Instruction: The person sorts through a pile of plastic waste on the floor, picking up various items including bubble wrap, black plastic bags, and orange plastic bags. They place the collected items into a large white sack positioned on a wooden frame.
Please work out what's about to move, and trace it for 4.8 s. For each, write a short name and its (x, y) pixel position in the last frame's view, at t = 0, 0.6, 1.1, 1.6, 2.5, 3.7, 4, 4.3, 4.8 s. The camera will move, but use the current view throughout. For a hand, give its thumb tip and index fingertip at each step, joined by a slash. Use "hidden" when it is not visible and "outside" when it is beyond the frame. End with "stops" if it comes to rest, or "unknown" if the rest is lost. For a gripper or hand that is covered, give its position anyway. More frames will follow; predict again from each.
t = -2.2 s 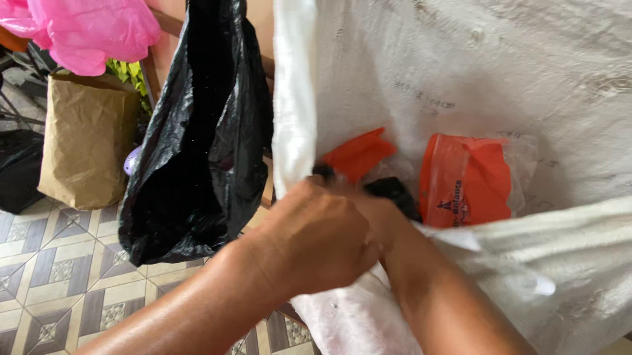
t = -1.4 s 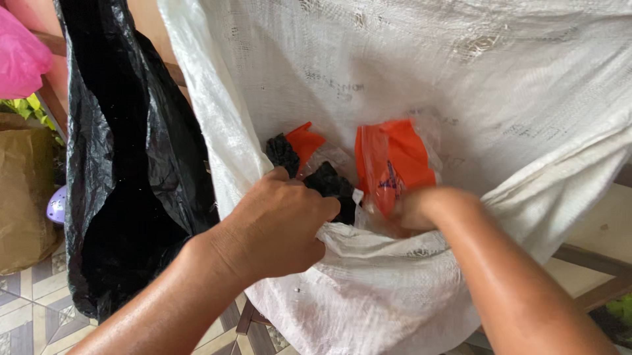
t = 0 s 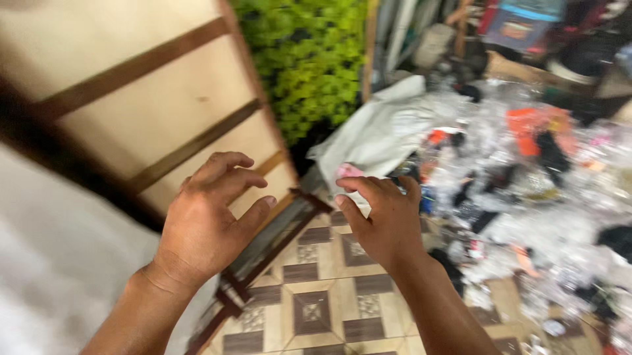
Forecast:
crumpled clear and white plastic bundle: hidden hidden (495, 303) (495, 303) (495, 303) (495, 303) (495, 303) (486, 317) (484, 255)
left hand: (270, 202)/(259, 186) (450, 193)/(446, 184) (526, 182)/(525, 172) (618, 203)/(608, 194) outside (487, 269)/(487, 264) (477, 276)/(477, 271) (484, 285)/(483, 278) (483, 251)/(479, 247)
right hand: (340, 199)/(341, 185) (560, 210)/(562, 204) outside outside outside (487, 312)/(506, 311) (481, 332)/(487, 311) (486, 327)/(487, 321) (482, 267)/(492, 252)

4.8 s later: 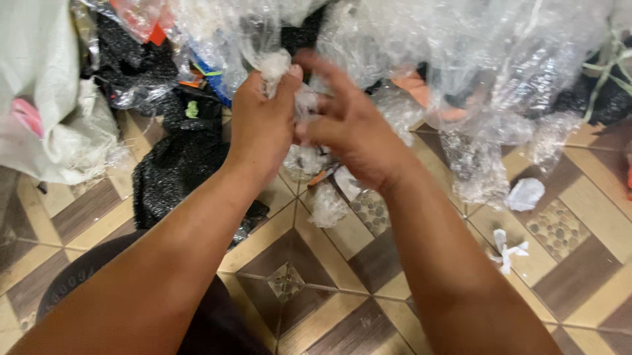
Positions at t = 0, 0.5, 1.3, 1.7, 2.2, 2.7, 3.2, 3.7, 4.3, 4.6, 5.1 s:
crumpled clear and white plastic bundle: (281, 79) (223, 102) (245, 103) (236, 100) (343, 122) (302, 70) (225, 77) (179, 98) outside hidden hidden
red wrapper with clear plastic wad: (325, 129) (325, 129) (325, 129) (325, 129) (325, 129) (325, 129) (325, 129) (326, 170) (347, 125) outside hidden
left hand: (294, 77)/(294, 78) (220, 53)/(242, 76) (259, 89)/(247, 90) (242, 95)/(249, 59) (353, 157)/(337, 75) (298, 65)/(273, 45) (215, 55)/(197, 32) (177, 81)/(156, 60) (197, 28)/outside unknown
right hand: (306, 122)/(315, 69) (341, 213)/(324, 200) (327, 155)/(343, 107) (375, 195)/(370, 188) (354, 128)/(348, 84) (436, 213)/(455, 176) (322, 165)/(338, 148) (317, 193)/(315, 176) (354, 138)/(346, 107) outside unknown

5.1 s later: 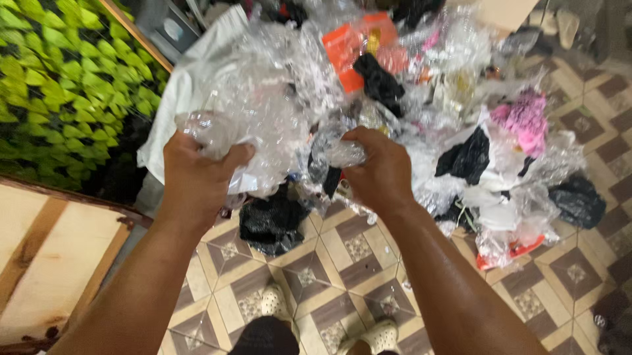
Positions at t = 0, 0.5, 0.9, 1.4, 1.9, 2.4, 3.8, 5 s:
crumpled clear and white plastic bundle: (247, 128) (109, 192) outside hidden hidden hidden hidden hidden
red wrapper with clear plastic wad: (343, 163) (291, 153) outside hidden hidden hidden hidden hidden
left hand: (251, 147)/(236, 129) (151, 204)/(121, 181) outside outside unknown
right hand: (350, 165)/(348, 137) (308, 159)/(303, 120) (187, 157)/(159, 122) outside unknown

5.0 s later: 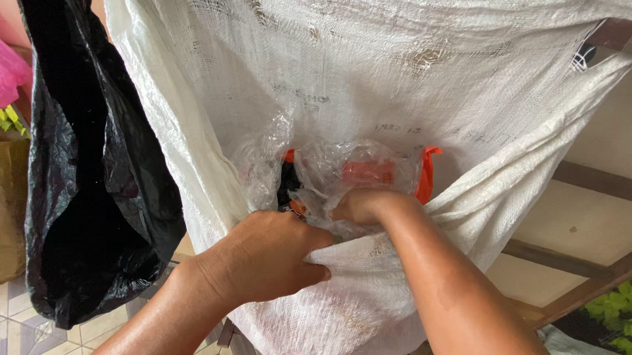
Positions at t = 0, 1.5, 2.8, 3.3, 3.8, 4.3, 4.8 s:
large white woven sack: (355, 168) (474, 268) hidden hidden hidden hidden hidden
left hand: (324, 278)/(323, 260) outside unknown
right hand: (341, 214)/(341, 212) outside unknown

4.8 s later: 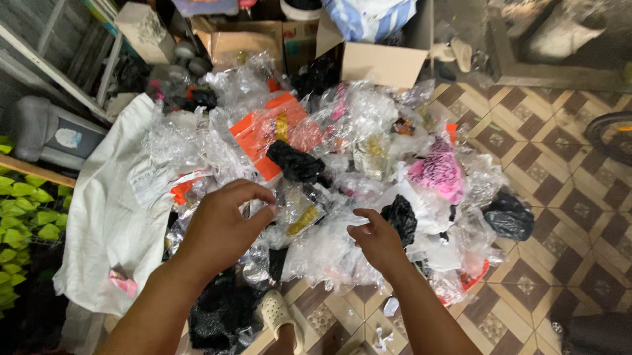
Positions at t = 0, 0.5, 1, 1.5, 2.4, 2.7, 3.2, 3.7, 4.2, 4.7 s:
clear bubble wrap bundle with yellow tape: (300, 214) (300, 214) (300, 205) (304, 153) (270, 120) (269, 149) (279, 159) (344, 129) (358, 98) (277, 150)
left hand: (271, 214)/(271, 204) (257, 189)/(255, 183) (260, 197)/(258, 194) (309, 186)/(273, 111) (293, 105)/(284, 111) (270, 120)/(277, 144) (292, 155)/(286, 134) (363, 172)/(336, 84) (380, 134)/(339, 53) (277, 140)/(267, 107)
right hand: (350, 230)/(355, 215) (318, 216)/(330, 202) (310, 197)/(314, 197) (312, 148)/(310, 126) (345, 139)/(354, 125) (350, 211)/(363, 206) (352, 201)/(355, 207) (338, 115)/(333, 102) (367, 110)/(364, 88) (358, 198)/(354, 177)

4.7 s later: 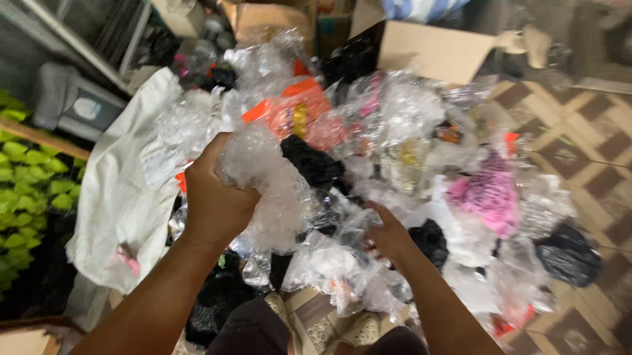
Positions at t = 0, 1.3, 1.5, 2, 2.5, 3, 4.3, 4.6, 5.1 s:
clear bubble wrap bundle with yellow tape: (265, 187) (184, 174) (124, 204) outside hidden hidden hidden hidden hidden
small clear plastic wad: (357, 222) (338, 177) (299, 190) outside hidden hidden hidden hidden hidden
left hand: (264, 178)/(253, 139) (173, 176)/(136, 111) (110, 204)/(63, 156) outside unknown
right hand: (368, 233)/(367, 205) (315, 205)/(335, 151) (298, 204)/(286, 178) outside unknown

